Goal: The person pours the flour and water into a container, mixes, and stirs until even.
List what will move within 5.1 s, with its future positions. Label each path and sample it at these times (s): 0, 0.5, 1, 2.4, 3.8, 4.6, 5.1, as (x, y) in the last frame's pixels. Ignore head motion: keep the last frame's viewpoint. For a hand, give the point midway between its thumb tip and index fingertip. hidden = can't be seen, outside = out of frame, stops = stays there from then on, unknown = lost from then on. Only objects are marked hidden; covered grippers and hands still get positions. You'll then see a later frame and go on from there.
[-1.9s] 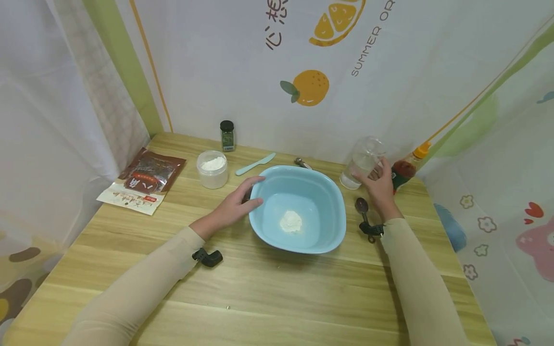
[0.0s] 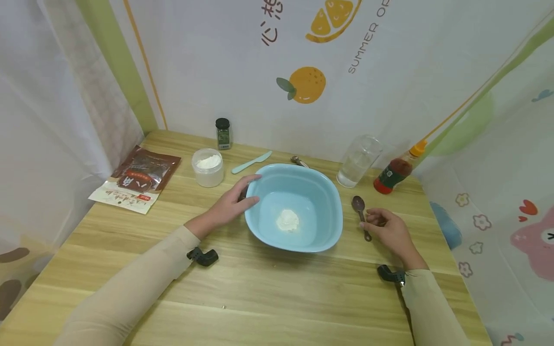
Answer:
dark brown spoon: (362, 216) (362, 217) (363, 215) (361, 212) (369, 188) (326, 187) (319, 190)
right hand: (365, 218) (363, 222) (365, 225) (370, 217) (383, 186) (335, 184) (325, 187)

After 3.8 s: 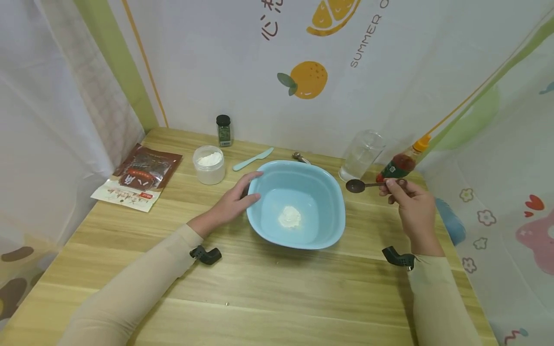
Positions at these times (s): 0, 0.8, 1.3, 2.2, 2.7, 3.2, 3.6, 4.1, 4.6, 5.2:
dark brown spoon: (372, 185) (328, 184) (321, 187) (314, 188) (315, 191) (303, 216) (291, 204) (303, 196) (290, 207) (306, 192)
right hand: (386, 182) (337, 181) (327, 183) (318, 183) (317, 187) (305, 212) (294, 202) (304, 193) (289, 204) (304, 188)

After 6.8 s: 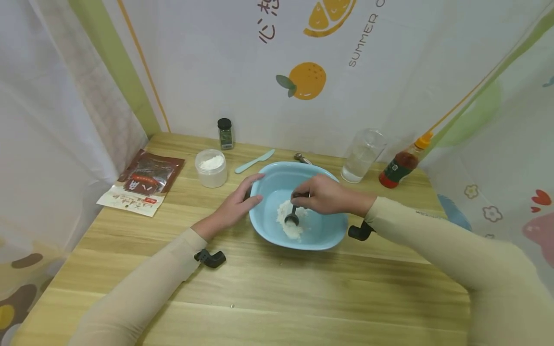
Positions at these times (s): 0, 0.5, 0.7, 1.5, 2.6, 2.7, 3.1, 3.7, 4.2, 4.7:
dark brown spoon: (294, 210) (301, 188) (303, 185) (299, 210) (298, 188) (298, 185) (284, 209) (306, 214) (305, 192) (297, 205)
right hand: (293, 204) (300, 181) (302, 177) (298, 204) (297, 184) (296, 180) (287, 203) (304, 206) (305, 186) (300, 197)

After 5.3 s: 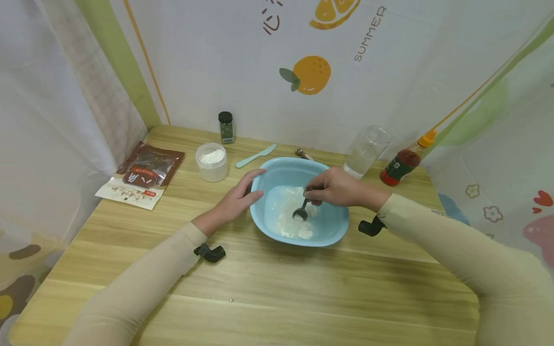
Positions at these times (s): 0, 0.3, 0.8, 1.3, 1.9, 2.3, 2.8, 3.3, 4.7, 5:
dark brown spoon: (305, 204) (303, 189) (303, 196) (307, 196) (307, 181) (292, 201) (317, 198) (287, 205) (279, 205) (284, 182)
right hand: (307, 196) (306, 185) (306, 189) (310, 189) (310, 178) (296, 197) (317, 194) (291, 197) (281, 198) (285, 178)

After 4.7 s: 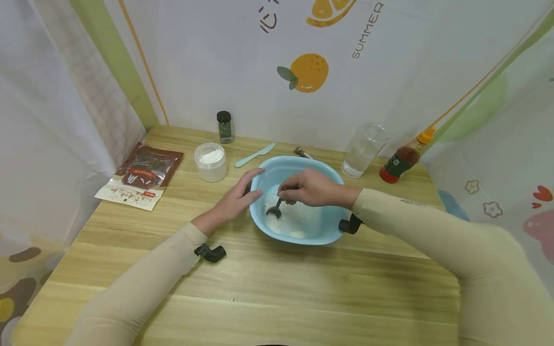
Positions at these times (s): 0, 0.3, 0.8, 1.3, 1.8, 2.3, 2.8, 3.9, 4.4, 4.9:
dark brown spoon: (279, 204) (283, 181) (311, 182) (295, 178) (282, 208) (316, 201) (302, 178) (315, 186) (302, 217) (310, 200)
right hand: (281, 197) (284, 177) (314, 175) (295, 174) (286, 203) (314, 194) (301, 177) (312, 187) (301, 209) (306, 192)

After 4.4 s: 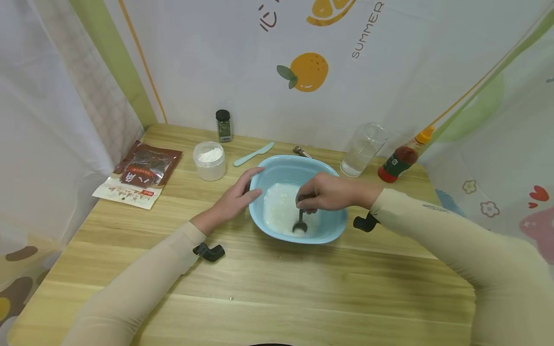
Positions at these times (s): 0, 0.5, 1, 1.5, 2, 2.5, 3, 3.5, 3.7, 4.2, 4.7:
dark brown spoon: (301, 216) (309, 199) (305, 201) (287, 195) (289, 210) (279, 182) (278, 180) (274, 199) (277, 211) (303, 198) (289, 177)
right hand: (300, 208) (305, 192) (302, 194) (290, 188) (288, 198) (279, 176) (278, 175) (274, 199) (278, 210) (300, 191) (288, 172)

